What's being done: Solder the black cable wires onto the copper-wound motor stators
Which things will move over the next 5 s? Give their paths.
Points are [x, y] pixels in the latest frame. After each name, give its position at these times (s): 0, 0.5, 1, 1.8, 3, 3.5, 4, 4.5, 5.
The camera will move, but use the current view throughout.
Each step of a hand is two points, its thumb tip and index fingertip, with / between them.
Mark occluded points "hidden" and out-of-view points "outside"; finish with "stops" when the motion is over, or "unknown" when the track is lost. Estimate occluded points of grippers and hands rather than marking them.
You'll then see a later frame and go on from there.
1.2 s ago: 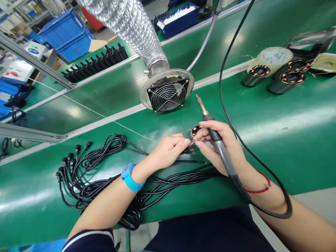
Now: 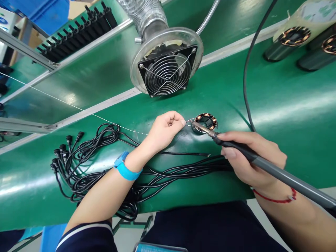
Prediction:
soldering iron: [253, 157] [253, 159] [251, 157] [224, 133] [245, 136] [271, 179] [265, 178] [263, 179] [277, 189]
thin silver solder wire: [105, 120] [107, 120] [107, 119] [101, 117] [100, 115] [105, 126] [110, 129] stops
left hand: [186, 122]/[183, 126] [185, 121]/[183, 125] [185, 120]/[183, 124] [185, 121]/[183, 124] [186, 130]/[186, 133] [190, 133]/[187, 134] stops
right hand: [222, 145]/[215, 138] [221, 146]/[218, 136] [219, 145]/[217, 133] [199, 128]/[199, 105] [214, 125]/[211, 102] [232, 160]/[232, 154] [227, 159]/[225, 154] [224, 161]/[223, 154] [238, 170]/[232, 171]

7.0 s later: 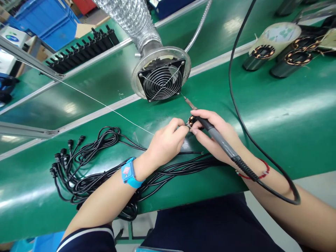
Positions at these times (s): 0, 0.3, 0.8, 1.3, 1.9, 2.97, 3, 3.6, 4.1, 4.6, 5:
soldering iron: [215, 135] [211, 133] [221, 132] [244, 160] [239, 161] [209, 132] [209, 132] [206, 133] [212, 131] [229, 128] [217, 132]
copper-wound motor stator: [193, 124] [193, 124] [195, 123] [196, 123] [196, 123] [194, 123] [193, 123] [193, 129] [195, 129] [169, 121] [134, 105]
black power cable: [104, 139] [105, 140] [105, 139] [106, 139] [106, 139] [105, 139] [105, 139] [105, 138] [105, 138] [103, 143] [93, 148]
thin silver solder wire: [110, 109] [109, 119] [113, 116] [116, 119] [117, 121] [112, 118] [112, 118] [106, 124] [104, 121] [88, 106] [69, 102]
left hand: [184, 130]/[187, 134] [178, 129]/[182, 131] [178, 129]/[181, 131] [178, 131]/[180, 132] [178, 130]/[180, 132] [178, 129]/[180, 131] [178, 129]/[180, 131] [184, 126]/[178, 128] [190, 127]/[189, 135] [153, 102]/[156, 111] [110, 90]/[118, 86]
right hand: [196, 129]/[192, 113] [196, 128]/[188, 117] [202, 128]/[196, 110] [216, 149]/[211, 144] [212, 150]/[205, 145] [195, 127]/[188, 112] [194, 127]/[188, 113] [193, 131]/[186, 116] [194, 126]/[191, 115] [208, 125]/[208, 103] [193, 127]/[188, 127]

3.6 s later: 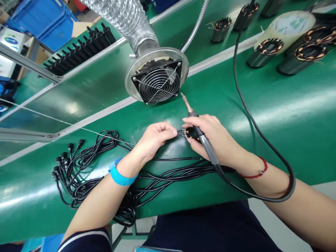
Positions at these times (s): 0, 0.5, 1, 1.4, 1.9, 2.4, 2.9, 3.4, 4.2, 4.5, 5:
soldering iron: [204, 139] [209, 137] [226, 137] [215, 139] [260, 123] [325, 58] [271, 89] [203, 130] [196, 140] [197, 141] [196, 144]
copper-wound motor stator: [191, 132] [193, 133] [166, 124] [130, 108] stops
copper-wound motor stator: [301, 59] [301, 59] [301, 59] [301, 59] [301, 59] [306, 52] [254, 82] [189, 130] [184, 137] [184, 137] [183, 141]
black power cable: [102, 143] [101, 143] [100, 147] [91, 153] [99, 146] stops
thin silver solder wire: [97, 133] [96, 130] [79, 114] [59, 110] [75, 123] [78, 113] [77, 104] [77, 119] [84, 117] [87, 117] [81, 120]
left hand: [180, 132]/[174, 134] [187, 133]/[187, 141] [148, 107]/[152, 115] [102, 96]/[111, 90] [144, 112]/[145, 115] [160, 123]/[161, 124] [167, 130]/[167, 133] [171, 125]/[168, 132] [168, 129]/[166, 138] [172, 133]/[174, 138] [175, 138]/[170, 143]
right hand: [190, 136]/[182, 121] [191, 131]/[187, 121] [205, 132]/[204, 111] [190, 133]/[185, 132] [221, 114]/[216, 106] [296, 59]/[320, 46] [258, 82]/[254, 77] [187, 136]/[188, 120] [181, 144]/[181, 128] [182, 144]/[180, 131] [181, 149]/[177, 137]

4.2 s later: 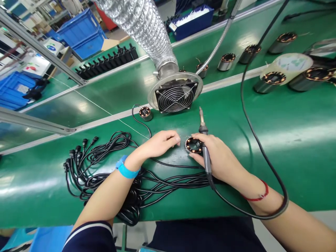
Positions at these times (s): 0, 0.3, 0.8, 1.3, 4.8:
soldering iron: [205, 150] [206, 151] [205, 154] [219, 143] hidden
copper-wound motor stator: [194, 146] [194, 146] [193, 150] [203, 141] hidden
black power cable: [171, 165] [171, 165] [171, 165] [189, 167] [166, 162]
thin silver solder wire: [113, 116] [116, 117] [112, 119] [114, 118] [83, 107]
left hand: [181, 137]/[177, 145] [185, 140]/[185, 145] [187, 145]/[181, 149] [186, 172]/[188, 167] [136, 96]/[127, 79]
right hand: [191, 152]/[192, 137] [191, 152]/[191, 139] [191, 156]/[188, 144] [206, 147]/[202, 127] unknown

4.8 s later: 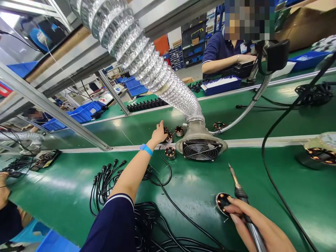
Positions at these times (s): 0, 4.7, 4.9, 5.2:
black power cable: [181, 212] [181, 212] [181, 212] [208, 233]
thin silver solder wire: [126, 137] [137, 148] [148, 152] [146, 159]
left hand: [165, 135]/[162, 121] [169, 169]/[170, 172] [193, 200]/[194, 205] [213, 236]/[212, 236]

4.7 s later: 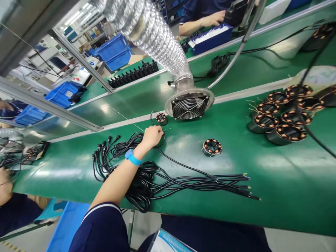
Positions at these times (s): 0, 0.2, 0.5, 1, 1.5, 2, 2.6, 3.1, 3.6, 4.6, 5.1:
soldering iron: hidden [298, 160] [244, 160] [234, 159] [223, 156] [237, 159] [242, 170] [239, 170] [239, 171] [241, 171] [239, 167]
black power cable: [186, 167] [186, 167] [195, 166] [198, 158] [163, 150] [160, 149] stops
thin silver solder wire: [126, 118] [137, 118] [137, 125] [138, 124] [136, 132] [138, 131] [142, 129] [144, 129] [145, 128] [140, 126] [142, 127]
left hand: [161, 132]/[162, 135] [184, 150]/[185, 154] [200, 169]/[199, 170] [203, 165]/[199, 166] [203, 152]/[196, 156] [199, 148]/[195, 151] [197, 144]/[194, 146] stops

